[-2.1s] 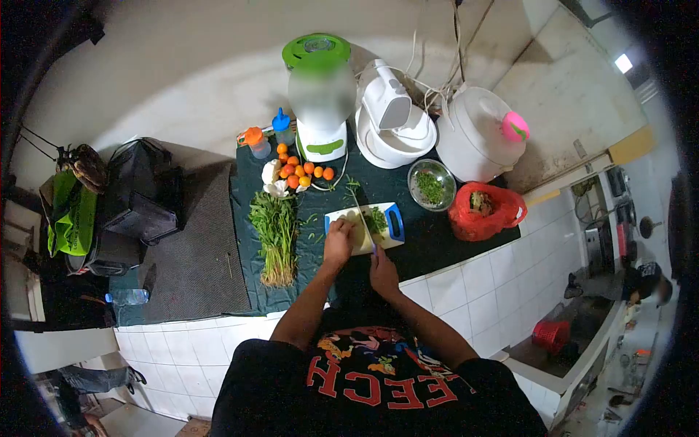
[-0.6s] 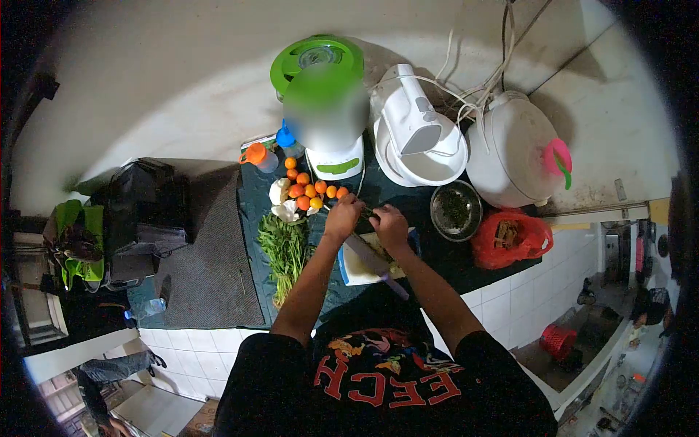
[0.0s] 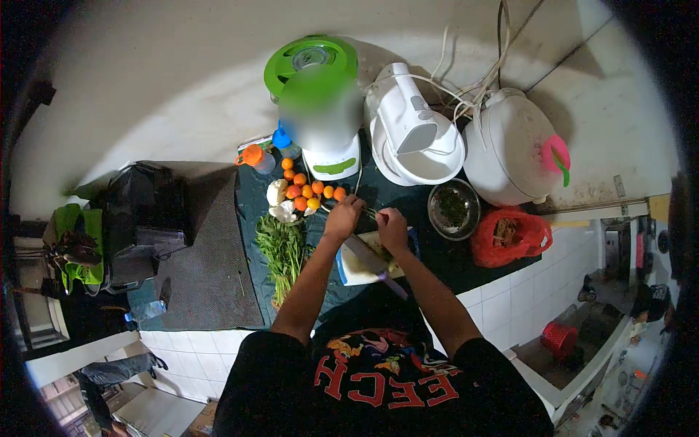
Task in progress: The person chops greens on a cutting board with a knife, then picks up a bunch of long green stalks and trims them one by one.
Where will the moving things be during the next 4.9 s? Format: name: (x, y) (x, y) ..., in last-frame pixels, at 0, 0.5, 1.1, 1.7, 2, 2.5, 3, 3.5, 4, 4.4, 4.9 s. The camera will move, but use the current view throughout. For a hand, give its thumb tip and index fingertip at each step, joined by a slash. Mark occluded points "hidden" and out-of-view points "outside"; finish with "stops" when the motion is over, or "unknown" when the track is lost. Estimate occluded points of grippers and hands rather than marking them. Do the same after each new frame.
small bunch of green stalks: (369, 213) (378, 214) (374, 221) (378, 234) (376, 236) (377, 238) (375, 240) (373, 252) (375, 253) (366, 255) (368, 240)
left hand: (358, 208)/(363, 201) (364, 213)/(369, 210) (367, 219)/(376, 220) (371, 221)/(375, 218) (372, 225)/(377, 220) (373, 229)/(373, 221) (373, 236)/(375, 226) (374, 250)/(376, 238) (372, 244)/(374, 235) (366, 247)/(367, 239) (372, 245)/(370, 243)
right hand: (377, 211)/(381, 211) (384, 211)/(386, 212) (384, 215)/(380, 221) (380, 229)/(377, 232) (378, 233)/(376, 235) (381, 238)/(384, 231) (381, 239)/(382, 232) (379, 251)/(379, 243) (381, 253)/(380, 247) (396, 247)/(397, 243) (400, 267)/(403, 262)

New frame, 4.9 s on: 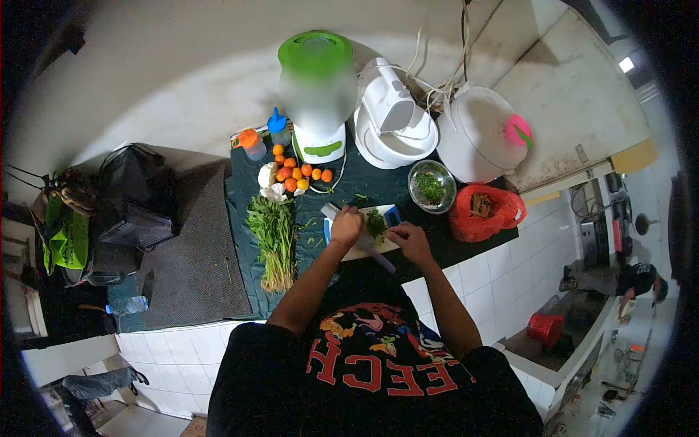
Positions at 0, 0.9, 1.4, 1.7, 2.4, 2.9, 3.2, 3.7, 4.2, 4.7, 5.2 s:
small bunch of green stalks: (356, 212) (369, 221) (372, 220) (368, 222) (366, 224) (374, 227) (371, 226) (362, 225) (361, 222) (343, 215) (346, 215)
left hand: (359, 219)/(357, 218) (366, 220)/(365, 218) (364, 220)/(365, 218) (364, 219)/(364, 217) (357, 219)/(360, 220) (372, 228)/(375, 219) (370, 227)/(369, 219) (362, 228)/(362, 221) (359, 224)/(359, 218) (346, 208)/(348, 211) (350, 210)/(352, 211)
right hand: (388, 232)/(390, 230) (379, 221)/(376, 222) (382, 216)/(377, 219) (379, 216)/(373, 218) (377, 218)/(376, 217) (377, 227)/(377, 225) (376, 223)/(375, 222) (369, 222)/(369, 217) (367, 219)/(368, 219) (366, 197)/(369, 196) (365, 196)/(365, 196)

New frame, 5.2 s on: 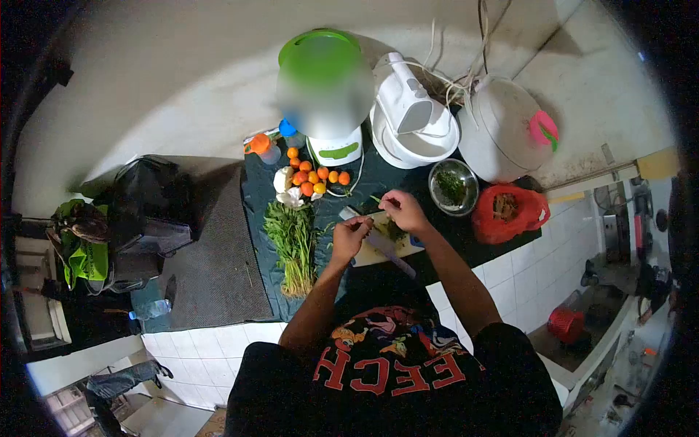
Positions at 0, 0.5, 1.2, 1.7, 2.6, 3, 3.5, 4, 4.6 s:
small bunch of green stalks: (364, 223) (377, 229) (382, 235) (389, 244) (334, 238) (342, 220) (364, 230) (360, 240) (368, 244)
left hand: (368, 218)/(370, 218) (380, 230)/(383, 228) (381, 236)/(380, 226) (389, 249)/(389, 238) (338, 232)/(339, 231) (342, 217)/(342, 216) (366, 228)/(368, 226) (366, 240)/(369, 242) (379, 250)/(374, 231)
right hand: (383, 202)/(384, 202) (384, 226)/(383, 219) (389, 238)/(389, 230) (395, 242)/(401, 232) (348, 193)/(353, 192) (364, 218)/(365, 215) (375, 234)/(377, 227) (370, 244)/(364, 237) (376, 242)/(378, 237)

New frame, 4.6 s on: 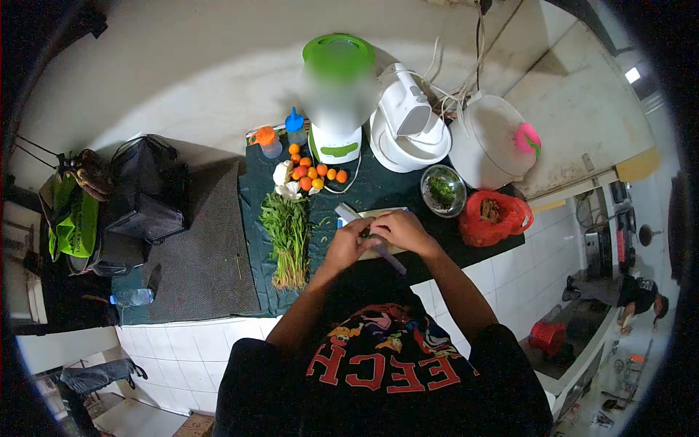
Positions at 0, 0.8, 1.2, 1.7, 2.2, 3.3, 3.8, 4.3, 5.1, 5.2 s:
small bunch of green stalks: (367, 231) (368, 226) (367, 224) (367, 223) (365, 223) (369, 260) (370, 262) (371, 267) (358, 244) (355, 243)
left hand: (377, 235)/(374, 218) (367, 227)/(370, 228) (361, 222)/(368, 219) (363, 220)/(373, 216) (361, 218)/(368, 211) (372, 265)/(377, 238) (370, 263)/(375, 252) (374, 268)/(374, 257) (364, 241)/(362, 237) (360, 243)/(359, 239)
right hand: (375, 229)/(376, 225) (376, 224)/(376, 220) (372, 224)/(375, 222) (371, 227)/(376, 226) (369, 241)/(372, 227) (380, 269)/(378, 262) (380, 269)/(377, 261) (381, 276)/(382, 269) (382, 255)/(390, 242) (382, 253)/(390, 244)

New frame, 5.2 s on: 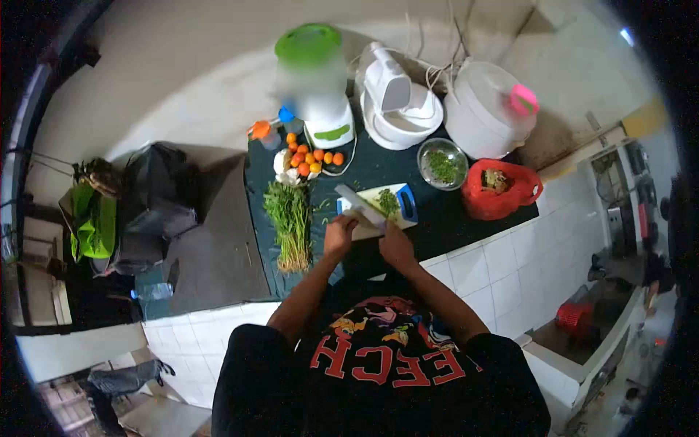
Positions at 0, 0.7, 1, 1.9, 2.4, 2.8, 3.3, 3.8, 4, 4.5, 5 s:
kitchen knife with purple handle: (370, 214) (383, 211) (383, 224) (379, 216) (378, 215) (377, 217) (378, 217) (375, 214) (372, 211) stops
small bunch of green stalks: (352, 221) (372, 206) (371, 205) stops
left hand: (356, 221)/(355, 217) (373, 209)/(375, 205) (373, 210)/(374, 206) (373, 211)/(373, 207) (370, 210)/(370, 206) (371, 212)/(372, 206) (372, 215)/(370, 213) stops
right hand: (381, 230)/(389, 221) (394, 238)/(400, 240) (391, 250)/(396, 252) (383, 245)/(390, 246) (382, 243)/(387, 246) (382, 244)/(387, 246) (382, 244)/(388, 245) (381, 241)/(386, 231) (381, 238)/(385, 227) stops

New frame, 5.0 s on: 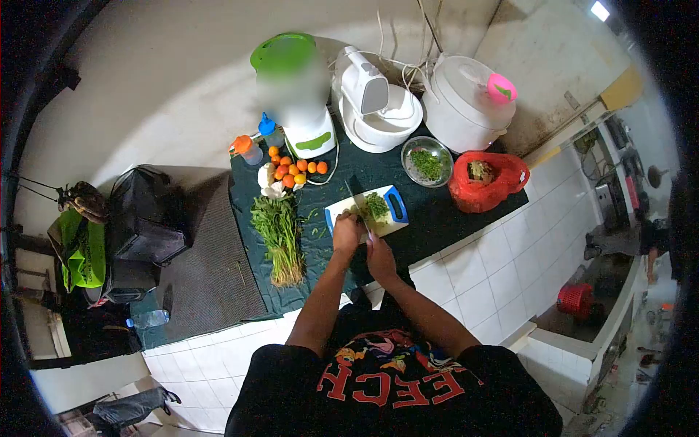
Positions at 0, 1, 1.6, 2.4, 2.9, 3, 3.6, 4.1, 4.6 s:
kitchen knife with purple handle: (360, 212) (358, 210) (356, 207) (359, 215) (371, 210) (372, 216) (384, 232) (377, 203) (406, 187)
white and blue cutting board: (366, 214) (366, 214) (366, 214) (366, 214) (366, 214) (366, 214) (368, 215) (361, 219) (391, 199)
pile of chopped greens: (376, 206) (376, 206) (376, 206) (376, 206) (378, 205) (377, 205) (377, 205) (372, 208) (401, 188)
left hand: (359, 219)/(358, 216) (358, 218)/(355, 218) (359, 217)/(356, 218) (356, 216)/(354, 216) (358, 214)/(357, 212) (356, 214)/(354, 212) (346, 233)/(333, 240) (337, 237)/(328, 237) (378, 214)/(372, 205)
right hand: (369, 238)/(373, 231) (367, 234)/(371, 224) (366, 232)/(368, 225) (369, 241)/(371, 234) (385, 235)/(387, 227) (387, 241)/(389, 232) (411, 246)/(419, 243) (404, 212)/(407, 209) (427, 202)/(432, 202)

